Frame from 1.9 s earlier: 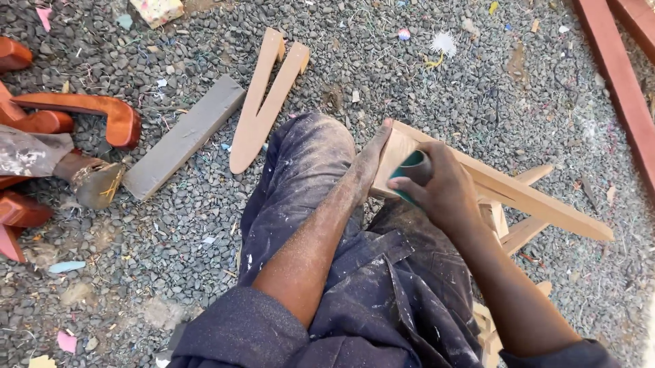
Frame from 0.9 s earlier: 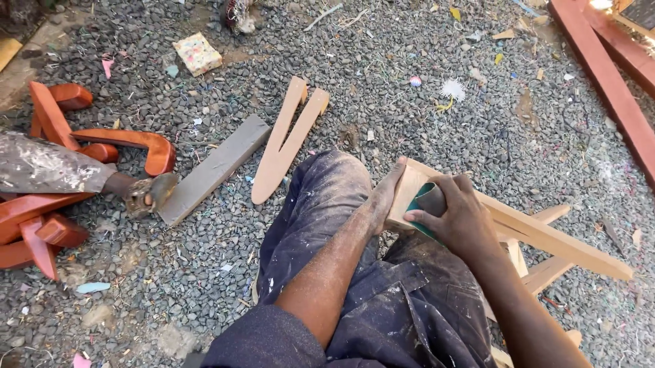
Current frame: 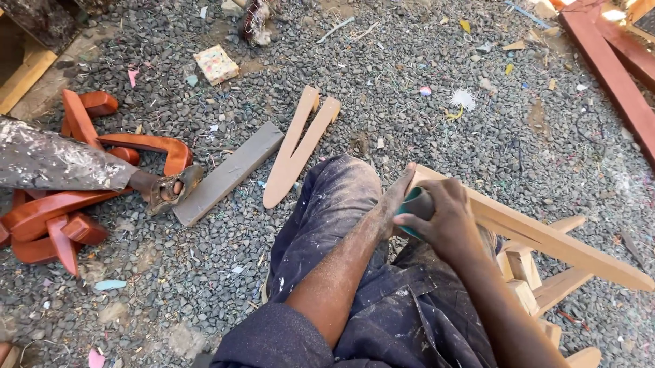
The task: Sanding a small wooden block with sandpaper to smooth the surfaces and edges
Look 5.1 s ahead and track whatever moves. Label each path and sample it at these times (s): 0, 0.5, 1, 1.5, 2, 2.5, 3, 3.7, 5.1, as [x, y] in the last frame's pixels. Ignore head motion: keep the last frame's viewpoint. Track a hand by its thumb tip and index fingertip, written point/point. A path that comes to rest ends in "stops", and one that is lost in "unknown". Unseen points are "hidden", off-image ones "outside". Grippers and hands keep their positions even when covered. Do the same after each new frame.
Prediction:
folded green-backed sandpaper: [414, 211] [438, 213] [413, 208] [418, 213] [441, 213] [418, 207] [433, 213] [438, 217] [439, 225]
left hand: [413, 156]/[425, 182] [407, 159]/[417, 187] [410, 159]/[420, 186] [411, 159]/[421, 186] [407, 158]/[420, 187] [407, 161]/[417, 188] [404, 158]/[412, 184] [403, 155]/[415, 181] [400, 155]/[413, 182]
right hand: [397, 224]/[416, 190] [417, 221]/[440, 191] [399, 220]/[419, 190] [402, 221]/[424, 191] [422, 220]/[447, 195] [400, 209]/[430, 189] [413, 211]/[444, 192] [420, 218]/[449, 196] [415, 215]/[450, 216]

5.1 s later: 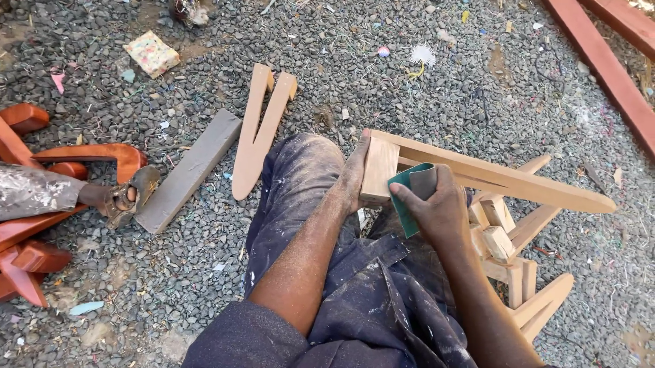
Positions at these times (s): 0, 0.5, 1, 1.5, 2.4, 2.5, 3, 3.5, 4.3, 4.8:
V-shaped wooden leg with end blocks: [473, 173] [469, 175] [468, 178] [470, 177] [466, 178] [469, 178] [467, 178] [458, 165] stops
folded green-backed sandpaper: [412, 194] [385, 185] [389, 172] [383, 190] [388, 189] [400, 175] [405, 197] [405, 189] [402, 193] [401, 202]
left hand: [363, 127]/[383, 153] [366, 129]/[383, 153] [368, 131]/[383, 156] [370, 131]/[382, 154] [365, 131]/[382, 156] [365, 132]/[382, 159] [367, 133]/[382, 158] [358, 139]/[374, 160] [357, 134]/[379, 152] [361, 134]/[375, 152]
right hand: [387, 188]/[422, 183] [368, 191]/[397, 170] [378, 182]/[398, 155] [376, 212]/[387, 175] [374, 201]/[391, 166] [384, 183]/[405, 151] [380, 185]/[415, 183] [383, 178]/[417, 172] [378, 180]/[412, 174] [379, 191]/[411, 188]

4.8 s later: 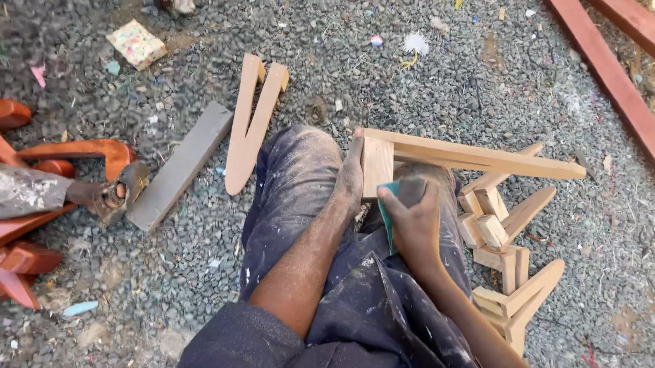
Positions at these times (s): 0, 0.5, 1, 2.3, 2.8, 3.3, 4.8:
V-shaped wooden leg with end blocks: [454, 155] [460, 159] [457, 160] [460, 167] [471, 181] [470, 185] [396, 136]
folded green-backed sandpaper: [401, 198] [404, 177] [400, 205] [380, 185] [385, 176] [377, 182] [415, 192]
left hand: [358, 128]/[373, 147] [358, 130]/[375, 151] [357, 128]/[372, 148] [363, 128]/[382, 153] [363, 125]/[385, 154] [362, 128]/[387, 157] [343, 115]/[388, 135]
right hand: [379, 188]/[410, 184] [386, 166]/[416, 167] [377, 197]/[413, 182] [364, 194]/[386, 163] [374, 190]/[384, 157] [367, 194]/[373, 161] [393, 192]/[414, 173]

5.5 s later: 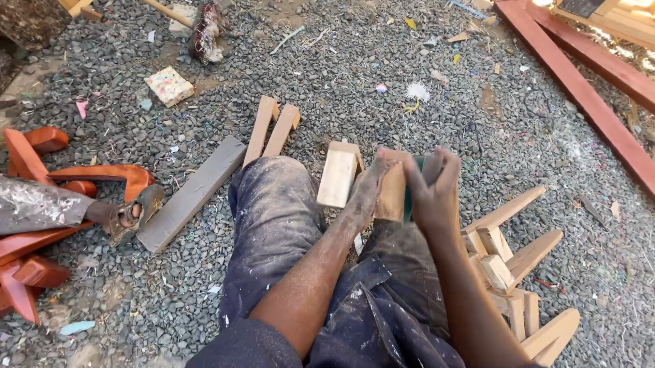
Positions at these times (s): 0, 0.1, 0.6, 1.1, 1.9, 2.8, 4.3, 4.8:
folded green-backed sandpaper: [422, 176] [415, 161] [414, 194] [406, 186] [386, 207] [385, 214] [397, 224] [411, 209]
left hand: [381, 148]/[395, 173] [383, 138]/[398, 175] [388, 165]/[399, 181] [389, 168]/[389, 194] [384, 166]/[394, 178] [392, 166]/[409, 178] [379, 167]/[396, 178] [381, 170]/[395, 180]
right hand: [400, 156]/[429, 150] [392, 137]/[427, 132] [420, 149]/[422, 164] [425, 156]/[422, 166] [400, 177]/[409, 177] [396, 178]/[413, 176] [426, 168]/[418, 179] [437, 149]/[429, 173]

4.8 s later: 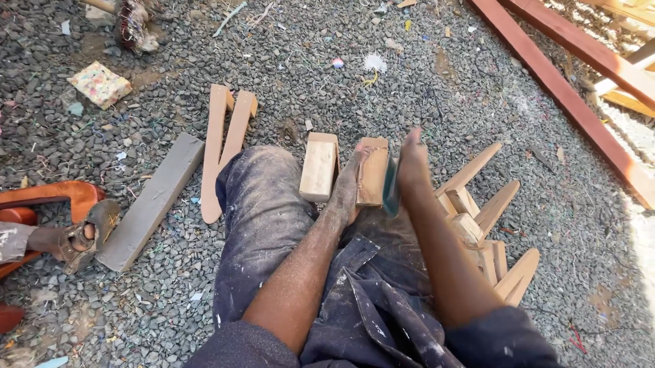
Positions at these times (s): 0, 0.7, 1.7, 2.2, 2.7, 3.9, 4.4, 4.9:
folded green-backed sandpaper: [392, 187] hidden [408, 222] [397, 215] [383, 209] [367, 184] [364, 191] [361, 199]
left hand: [357, 151]/[373, 159] [378, 156]/[390, 163] [369, 157]/[377, 165] [368, 159]/[370, 161] [366, 160]/[368, 166] [365, 152]/[374, 160] [375, 155]/[372, 162] [370, 155]/[377, 162]
right hand: [414, 122]/[407, 147] [396, 152]/[406, 143] [395, 201]/[400, 195] [379, 194]/[395, 187] [364, 192]/[391, 180] [376, 145]/[390, 149] [375, 135]/[389, 138] [361, 165]/[374, 165]

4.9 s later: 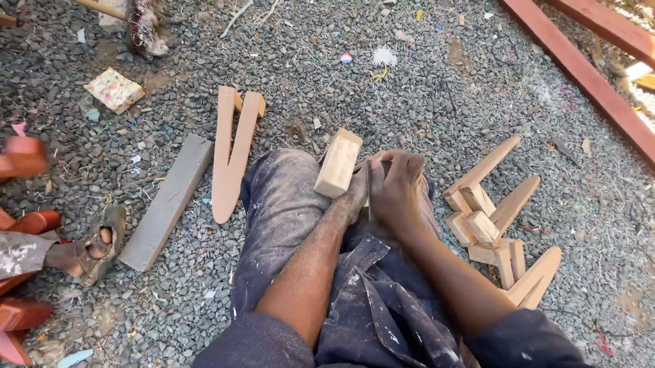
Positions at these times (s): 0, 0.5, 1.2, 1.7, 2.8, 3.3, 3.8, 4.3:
V-shaped wooden leg with end blocks: [352, 169] [360, 173] [358, 172] [357, 170] [361, 175] [359, 178] [355, 176] [359, 181]
folded green-backed sandpaper: [370, 196] hidden hidden [373, 199] hidden hidden [382, 200] [410, 181]
left hand: [378, 151]/[386, 157] [361, 156]/[370, 158] [367, 159]/[379, 161] [383, 155]/[393, 157] [396, 173]/[397, 169] [383, 165]/[395, 161] [397, 162]/[391, 165] [371, 162]/[384, 177]
right hand: [369, 161]/[383, 161] [391, 130]/[414, 137] [387, 131]/[410, 134] [370, 163]/[386, 165] [382, 163]/[396, 164] [394, 143]/[406, 146] [381, 171]/[393, 168] [404, 154]/[420, 152]

